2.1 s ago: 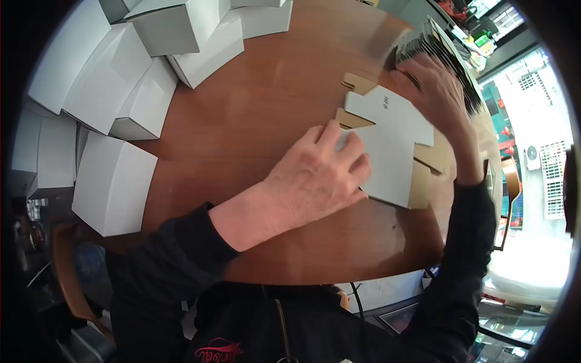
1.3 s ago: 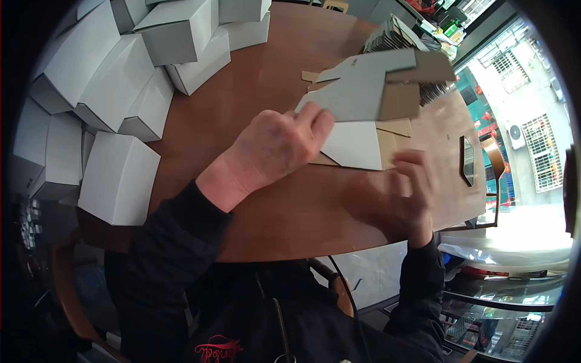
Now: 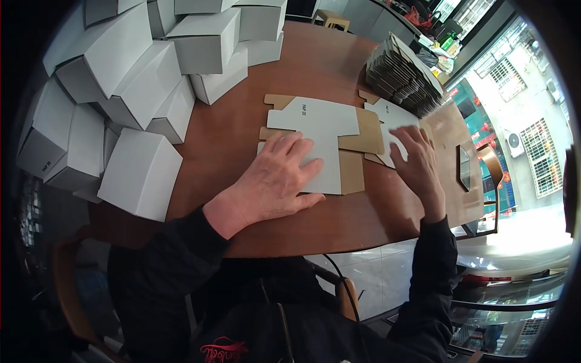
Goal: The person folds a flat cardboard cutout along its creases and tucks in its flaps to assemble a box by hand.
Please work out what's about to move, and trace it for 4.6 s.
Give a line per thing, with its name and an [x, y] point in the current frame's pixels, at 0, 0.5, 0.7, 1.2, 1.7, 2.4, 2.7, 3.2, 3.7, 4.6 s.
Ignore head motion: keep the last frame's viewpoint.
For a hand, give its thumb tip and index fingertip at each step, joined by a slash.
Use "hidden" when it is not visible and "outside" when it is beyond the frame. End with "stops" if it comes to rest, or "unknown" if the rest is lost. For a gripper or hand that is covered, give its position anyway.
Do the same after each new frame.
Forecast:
white and brown cardboard box cutout: [313, 141] [313, 138] [299, 128] [294, 132] [296, 139] [293, 146] [292, 141] [272, 130] [273, 131] [310, 131]
white and brown cardboard box cutout: [395, 132] [399, 134] [403, 142] [399, 130] stops
left hand: [309, 185]/[315, 161] [300, 183]/[294, 164] [279, 169]/[271, 153] [301, 187]/[299, 164] [295, 179]/[291, 154] [280, 164]/[264, 120] [288, 155]/[263, 125] [253, 147]/[260, 130] [282, 153]/[292, 123] [290, 182]/[303, 122]
right hand: [391, 147]/[391, 130] [341, 115]/[344, 99] [343, 115]/[348, 103] [369, 108]/[368, 94] [322, 131]/[330, 108] [332, 133]/[330, 110] [333, 162]/[321, 118] [334, 153]/[328, 121] [333, 138]/[315, 117] [363, 111]/[359, 89]

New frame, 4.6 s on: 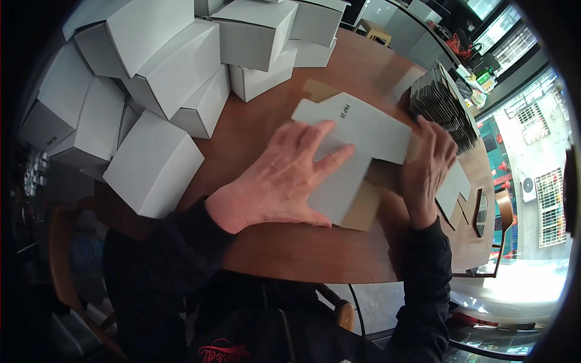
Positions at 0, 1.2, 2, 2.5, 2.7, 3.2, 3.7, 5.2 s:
white and brown cardboard box cutout: [354, 156] [373, 160] [352, 174] [352, 173] [353, 175] [359, 185] [365, 185] [336, 127]
left hand: [322, 206]/[351, 149] [339, 194]/[374, 177] [306, 120]/[287, 95] [318, 124]/[328, 137] [316, 133]/[324, 150] [332, 159]/[346, 166] [341, 165]/[354, 163] [311, 109]/[326, 124]
right hand: [409, 145]/[412, 123] [383, 163]/[368, 152] [345, 199]/[342, 165] [347, 199]/[340, 172] [352, 201]/[344, 176] [386, 184]/[368, 167] [382, 177]/[371, 163] [367, 171]/[356, 146]

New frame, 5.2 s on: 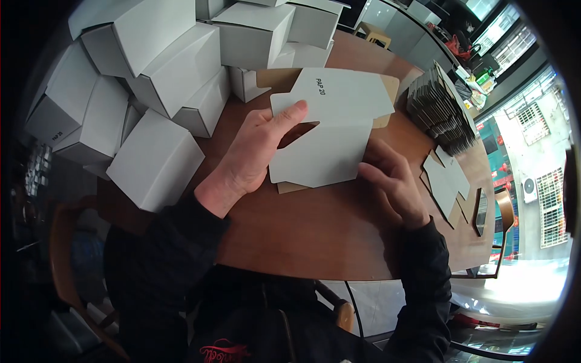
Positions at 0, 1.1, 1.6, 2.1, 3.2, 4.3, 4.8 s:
white and brown cardboard box cutout: [331, 125] [389, 126] [397, 130] [399, 136] [381, 138] stops
left hand: [306, 107]/[322, 122] [394, 126]/[348, 73] [376, 146]/[363, 95] [364, 148]/[363, 58] [334, 163]/[378, 59] [356, 168]/[374, 67] [360, 185]/[359, 75]
right hand: [362, 168]/[351, 144] [387, 161]/[386, 151] [421, 150]/[439, 110] [436, 195]/[450, 122] [420, 184]/[403, 113] [421, 175]/[390, 136] [431, 160]/[390, 118]

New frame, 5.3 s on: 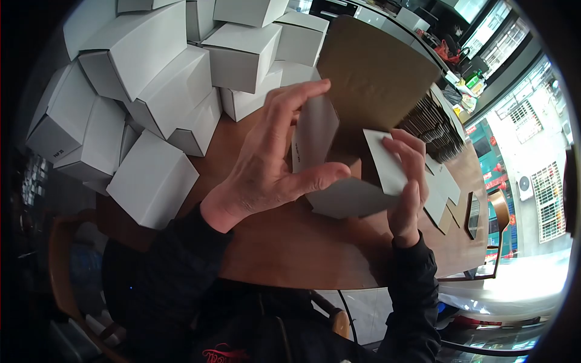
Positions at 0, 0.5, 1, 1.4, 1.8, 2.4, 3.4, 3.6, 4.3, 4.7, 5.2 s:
white and brown cardboard box cutout: [354, 150] [375, 160] [367, 170] [367, 166] [362, 161] [364, 166] [365, 155] [361, 160] [349, 175] [371, 172] [371, 167]
left hand: [347, 184]/[332, 94] [356, 193]/[378, 147] [355, 221]/[337, 58] [324, 270]/[365, 93] [346, 252]/[358, 88] [346, 243]/[354, 84] [357, 221]/[357, 110] [349, 214]/[350, 96] [344, 218]/[345, 137] [358, 246]/[343, 103] [364, 217]/[318, 91]
right hand: [413, 181]/[394, 136] [393, 177]/[383, 145] [387, 200]/[366, 186] [379, 206]/[374, 192] [378, 201]/[394, 181] [385, 175]/[386, 158] [389, 179]/[369, 153] [390, 179]/[372, 154] [375, 191]/[361, 163] [399, 172]/[370, 156] [368, 216]/[360, 181]

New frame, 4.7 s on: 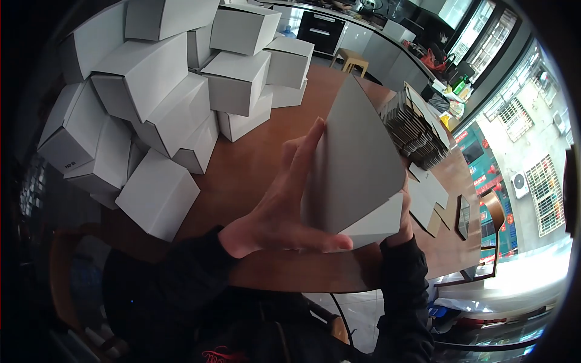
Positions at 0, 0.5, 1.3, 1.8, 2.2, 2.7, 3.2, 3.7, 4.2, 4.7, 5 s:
white and brown cardboard box cutout: [352, 181] [351, 177] [359, 182] [354, 174] [351, 156] [347, 167] [344, 171] [330, 157] [324, 152] [323, 155] [326, 179]
left hand: [346, 247]/[324, 123] [348, 221]/[302, 116] [324, 205]/[339, 158] [318, 204]/[332, 160] [319, 207]/[335, 160] [327, 213]/[312, 132] [318, 200]/[329, 139] [311, 188]/[316, 132] [301, 191]/[316, 141] [307, 184]/[316, 145] [315, 184]/[315, 145]
right hand: [376, 179]/[351, 168] [353, 220]/[344, 190] [393, 203]/[374, 190] [415, 166]/[390, 179] [392, 124]/[385, 137] [373, 133]/[359, 125] [373, 145]/[353, 131] [372, 152]/[366, 137] [361, 171]/[362, 154] [353, 184]/[353, 166] [357, 181]/[363, 154]

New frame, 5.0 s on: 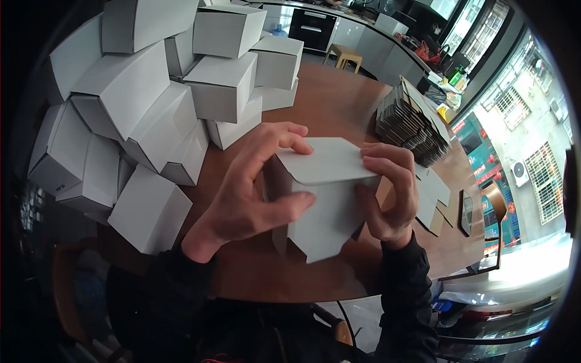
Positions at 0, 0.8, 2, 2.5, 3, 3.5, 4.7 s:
white and brown cardboard box cutout: [322, 191] [313, 216] [320, 194] [321, 195] [318, 192] [320, 199] [326, 180]
left hand: [309, 197]/[308, 154] [292, 179]/[294, 164] [276, 152]/[277, 159] [306, 190]/[299, 149] [305, 197]/[296, 173] [298, 204]/[313, 188] [305, 196]/[296, 207]
right hand: [356, 188]/[362, 161] [345, 194]/[333, 163] [367, 147]/[340, 163] [381, 149]/[351, 149] [338, 227]/[345, 204] [352, 223]/[348, 195] [336, 205]/[343, 218]

